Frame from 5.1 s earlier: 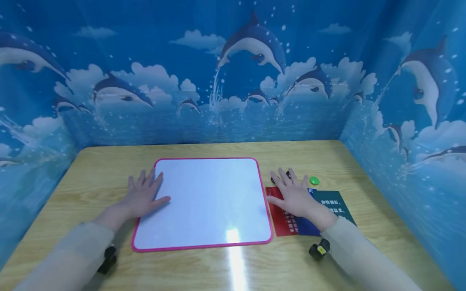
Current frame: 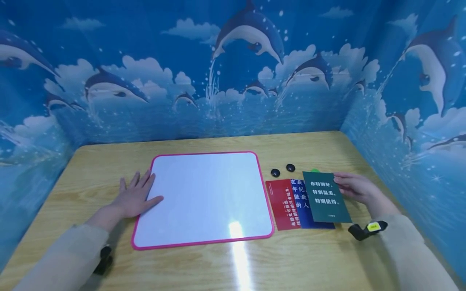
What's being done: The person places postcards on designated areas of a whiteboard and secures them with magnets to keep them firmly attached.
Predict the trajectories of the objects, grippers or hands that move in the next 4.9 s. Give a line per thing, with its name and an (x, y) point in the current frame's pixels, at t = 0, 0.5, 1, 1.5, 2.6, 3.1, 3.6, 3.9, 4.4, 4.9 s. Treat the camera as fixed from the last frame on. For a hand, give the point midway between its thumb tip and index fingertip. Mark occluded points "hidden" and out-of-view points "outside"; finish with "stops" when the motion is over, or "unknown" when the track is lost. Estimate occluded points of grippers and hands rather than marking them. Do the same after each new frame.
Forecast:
dark green postcard: (326, 196) (311, 191) (286, 192) (262, 193) (245, 196) stops
right hand: (333, 177) (315, 170) (293, 168) (271, 169) (254, 173) (254, 170) (258, 170) (262, 170) (268, 170) (270, 172)

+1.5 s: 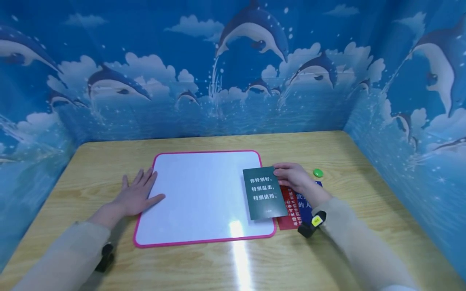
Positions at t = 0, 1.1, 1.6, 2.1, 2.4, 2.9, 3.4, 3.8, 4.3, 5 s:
dark green postcard: (264, 192) (247, 196) stops
right hand: (274, 168) (257, 172) (257, 170) (260, 169) (265, 169) (270, 169) (273, 171) (275, 172) (282, 171) (288, 170)

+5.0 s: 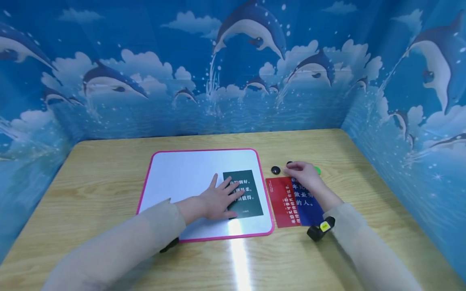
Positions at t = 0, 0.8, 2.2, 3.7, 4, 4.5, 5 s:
round black magnet: (275, 170) (275, 170) (275, 170) (274, 169) (268, 168) (252, 168) (245, 170)
right hand: (286, 168) (286, 167) (278, 168) (275, 169) (268, 169) (251, 170) (243, 171)

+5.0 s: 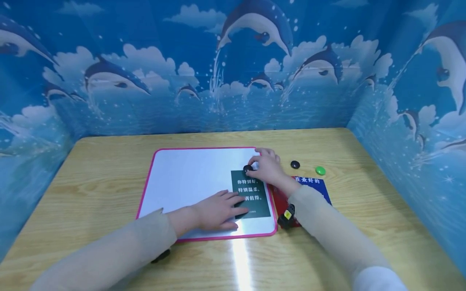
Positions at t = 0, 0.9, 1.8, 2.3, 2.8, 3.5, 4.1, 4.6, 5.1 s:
blue postcard: (315, 190) (315, 190) (315, 190) (315, 190) (315, 190) (315, 190) (319, 204) (317, 202) (316, 200)
right hand: (247, 170) (245, 171) (258, 171) (272, 174) (289, 178) (307, 184) (308, 186) (312, 184) (313, 186)

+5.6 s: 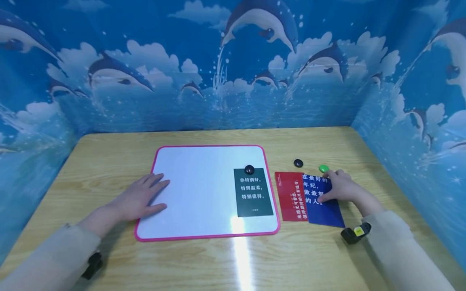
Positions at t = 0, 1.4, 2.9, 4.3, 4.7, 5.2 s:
blue postcard: (323, 200) (322, 198) (322, 190) (294, 182) (289, 182) (276, 182)
right hand: (319, 189) (332, 182) (331, 171) (303, 161) (300, 161) (287, 161)

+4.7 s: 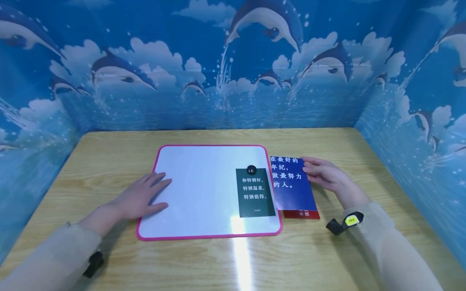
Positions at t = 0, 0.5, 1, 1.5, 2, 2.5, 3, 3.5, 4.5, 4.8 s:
blue postcard: (293, 183) (279, 183) (255, 184) (236, 187) (225, 190) (219, 191) stops
right hand: (303, 162) (289, 161) (266, 161) (247, 163) (237, 166) (232, 168) (234, 161) (244, 156) (251, 157) (259, 156)

